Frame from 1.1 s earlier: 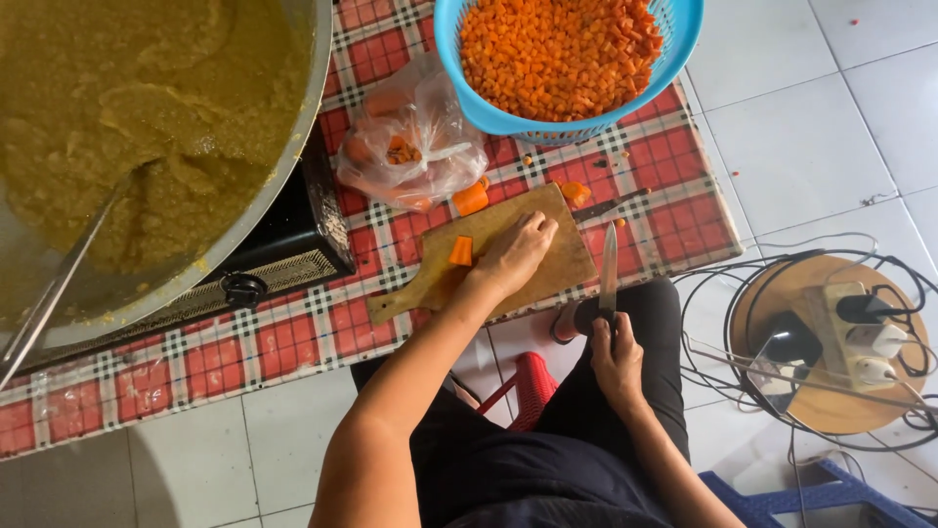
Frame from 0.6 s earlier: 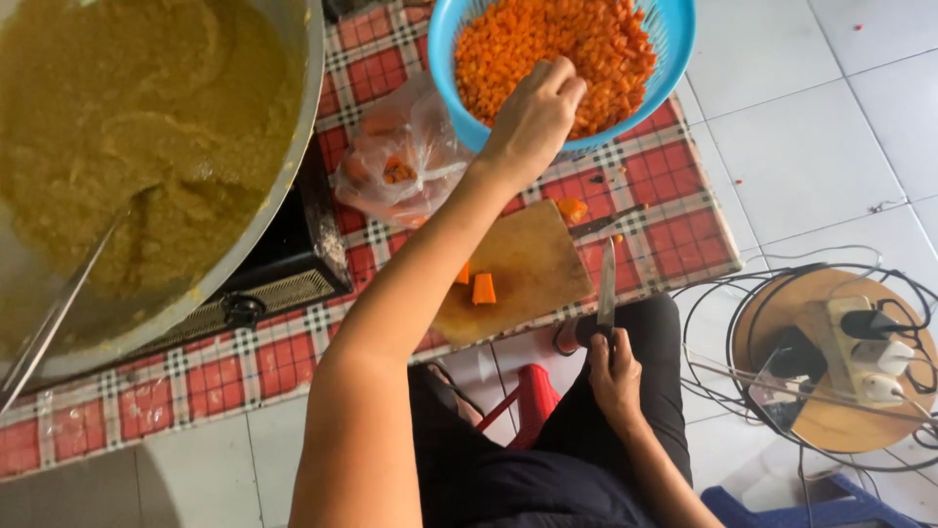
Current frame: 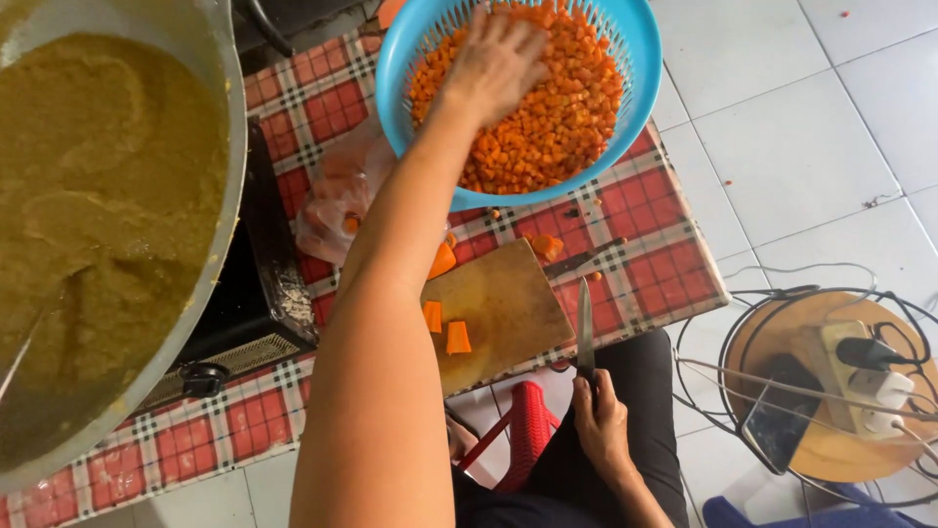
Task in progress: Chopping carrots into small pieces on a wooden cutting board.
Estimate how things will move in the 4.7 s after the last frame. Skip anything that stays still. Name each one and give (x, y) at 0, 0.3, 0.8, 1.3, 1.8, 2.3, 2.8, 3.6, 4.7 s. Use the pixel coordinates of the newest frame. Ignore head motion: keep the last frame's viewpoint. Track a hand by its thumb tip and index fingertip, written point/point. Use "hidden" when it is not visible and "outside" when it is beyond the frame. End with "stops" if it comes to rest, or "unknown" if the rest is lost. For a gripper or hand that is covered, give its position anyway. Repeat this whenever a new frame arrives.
kitchen knife with black handle: (585, 334) (589, 334) (586, 335) (582, 334) (554, 351) (512, 358) (493, 352) stops
wedge-shaped carrot piece: (459, 337) (459, 337) (459, 337) (459, 337) (459, 337) (476, 320) stops
left hand: (545, 66)/(541, 33) (494, 68)/(482, 50) (518, 78)/(508, 101) (454, 111)/(499, 48) (468, 358)/(451, 317) (496, 337)/(457, 310) (484, 338)/(459, 316) (484, 337)/(463, 315) (486, 337)/(468, 318)
right hand: (580, 384)/(581, 381) (581, 385)/(581, 384) (579, 389)/(577, 390) (576, 391)/(576, 387) (561, 405)/(567, 403) (533, 413)/(545, 407) (521, 399)/(536, 399) (515, 397)/(533, 402) (514, 392)/(535, 395)

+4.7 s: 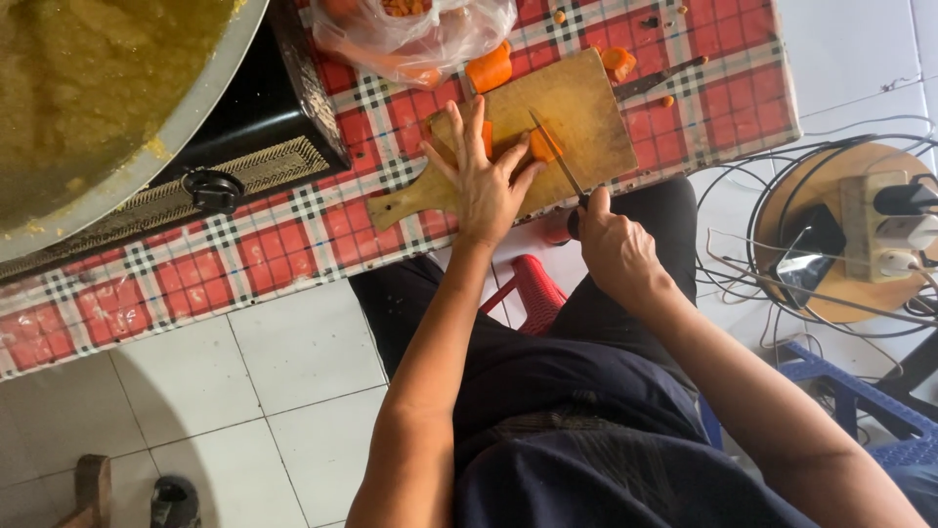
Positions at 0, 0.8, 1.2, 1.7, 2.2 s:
kitchen knife with black handle: (564, 167) (559, 149) (557, 162) (551, 156) (580, 149)

